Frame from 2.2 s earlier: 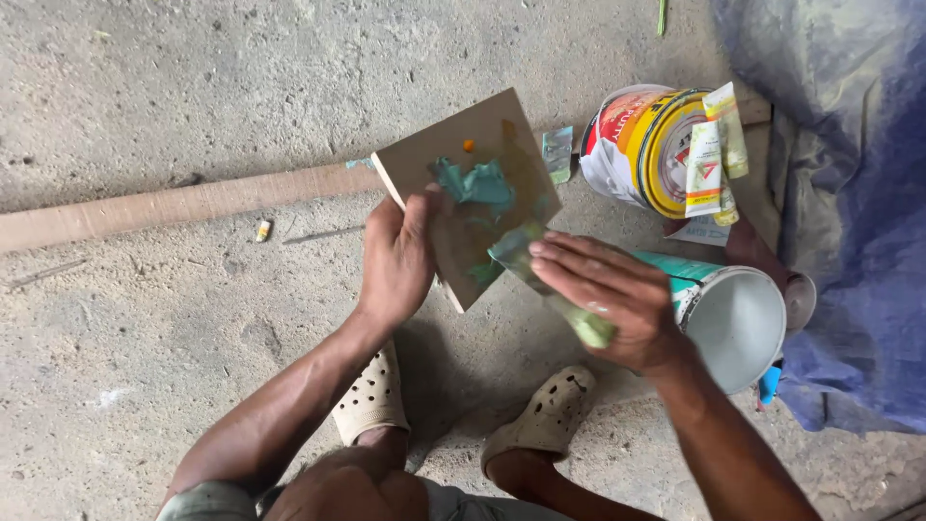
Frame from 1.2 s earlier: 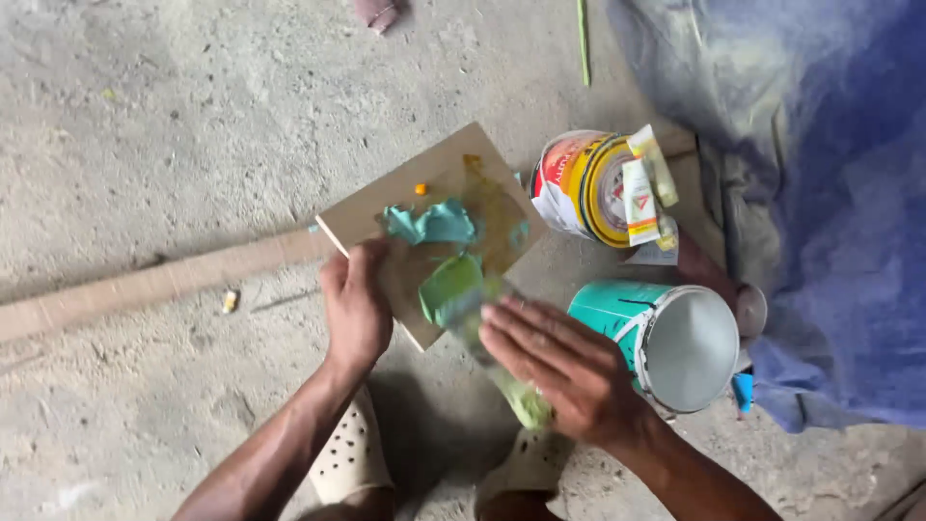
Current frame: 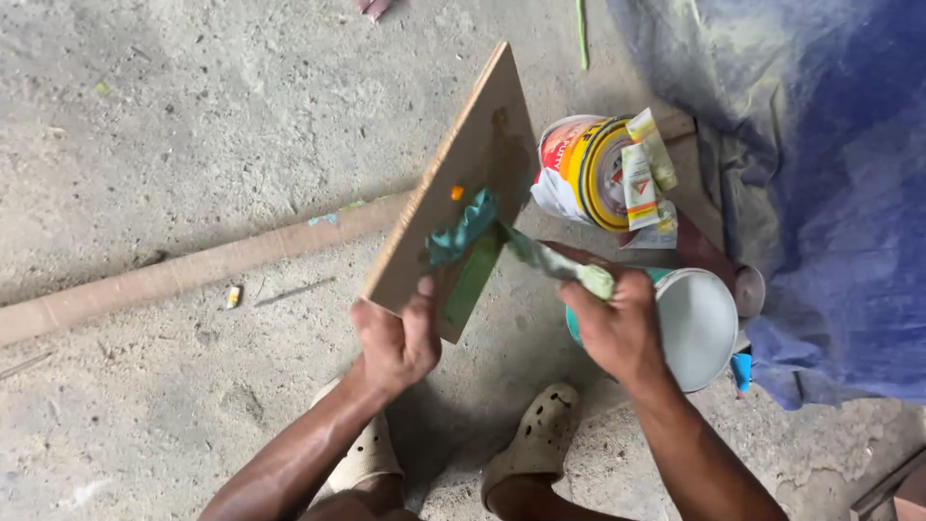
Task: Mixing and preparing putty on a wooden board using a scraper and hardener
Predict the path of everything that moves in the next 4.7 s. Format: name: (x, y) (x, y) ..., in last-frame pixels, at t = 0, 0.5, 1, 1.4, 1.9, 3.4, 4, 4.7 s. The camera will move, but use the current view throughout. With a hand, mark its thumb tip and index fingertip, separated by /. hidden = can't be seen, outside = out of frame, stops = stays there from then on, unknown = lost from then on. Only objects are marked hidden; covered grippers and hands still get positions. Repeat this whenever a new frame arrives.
wooden mixing board: (460, 203) (432, 199) (434, 206) (449, 211) (451, 203) (453, 213) (448, 191) (442, 207)
green-handled putty scraper: (554, 262) (527, 334) (499, 325) (492, 334) (531, 364) (505, 303) (527, 321) (526, 289)
left hand: (429, 283)/(443, 296) (401, 259)/(409, 277) (366, 230)/(390, 239) (373, 238)/(409, 242) (389, 221)/(408, 252) (371, 228)/(399, 230) (391, 253)/(413, 250) (387, 261)/(400, 280)
right hand: (571, 293)/(559, 276) (538, 337)/(503, 318) (498, 344)/(487, 317) (498, 343)/(477, 314) (537, 376)/(511, 349) (491, 310)/(486, 303) (514, 332)/(507, 309) (517, 302)/(504, 291)

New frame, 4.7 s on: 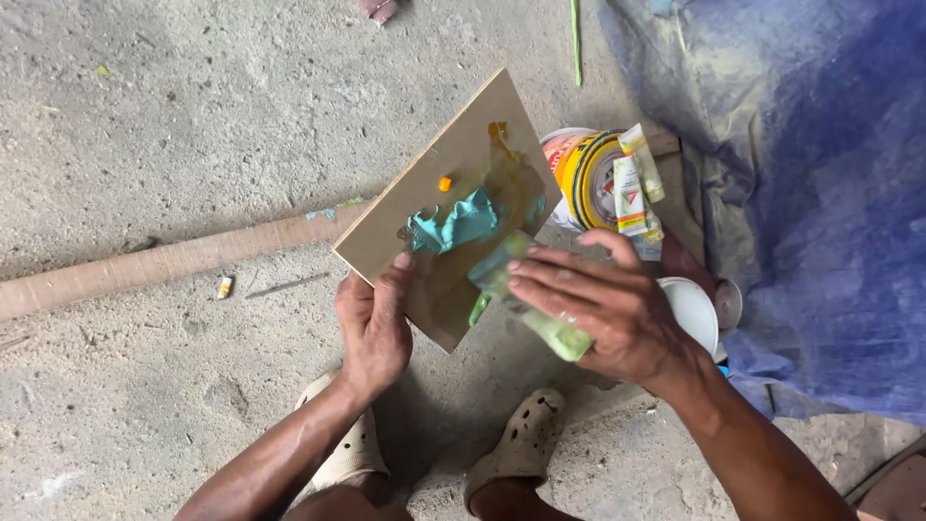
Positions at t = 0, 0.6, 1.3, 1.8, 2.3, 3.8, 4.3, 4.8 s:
wooden mixing board: (456, 214) (475, 195) (444, 210) (411, 212) (437, 227) (452, 228) (451, 225) (458, 218)
green-handled putty scraper: (532, 297) (531, 296) (522, 308) (495, 316) (486, 308) (506, 316) (511, 308) (512, 304)
left hand: (400, 264)/(411, 284) (450, 287)/(456, 268) (409, 241)/(422, 257) (347, 212)/(362, 235) (366, 227)/(377, 241) (395, 252)/(400, 290) (403, 270)/(403, 305) (428, 264)/(425, 293)
right hand: (523, 310)/(512, 298) (530, 324)/(527, 318) (517, 329)/(524, 297) (500, 326)/(485, 299) (491, 323)/(469, 288) (516, 341)/(491, 301) (510, 313)/(492, 287) (527, 324)/(505, 301)

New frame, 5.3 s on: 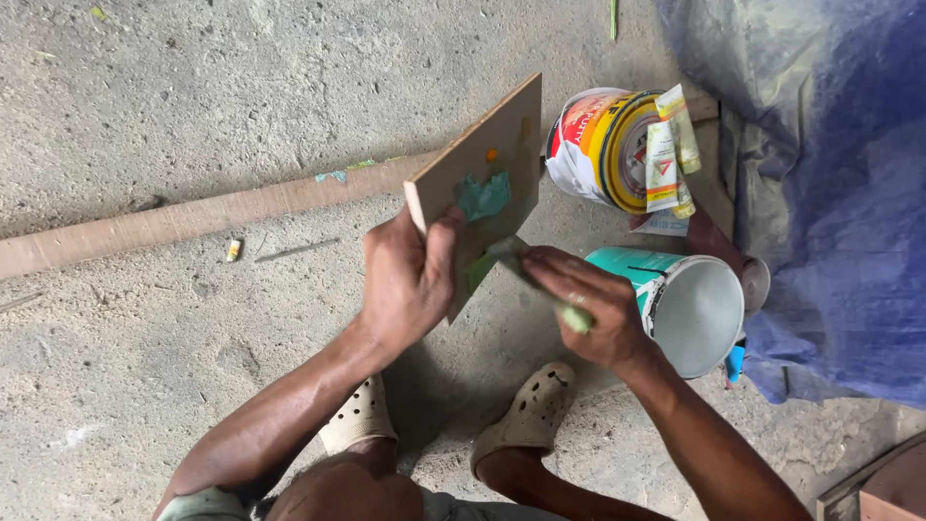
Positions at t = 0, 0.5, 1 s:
wooden mixing board: (480, 194) (493, 144) (489, 174)
green-handled putty scraper: (540, 284) (530, 267) (583, 295)
left hand: (446, 212)/(452, 242) (491, 169)/(482, 139) (410, 154)/(427, 171)
right hand: (550, 288)/(527, 267) (520, 290)/(520, 281) (568, 349)/(571, 288)

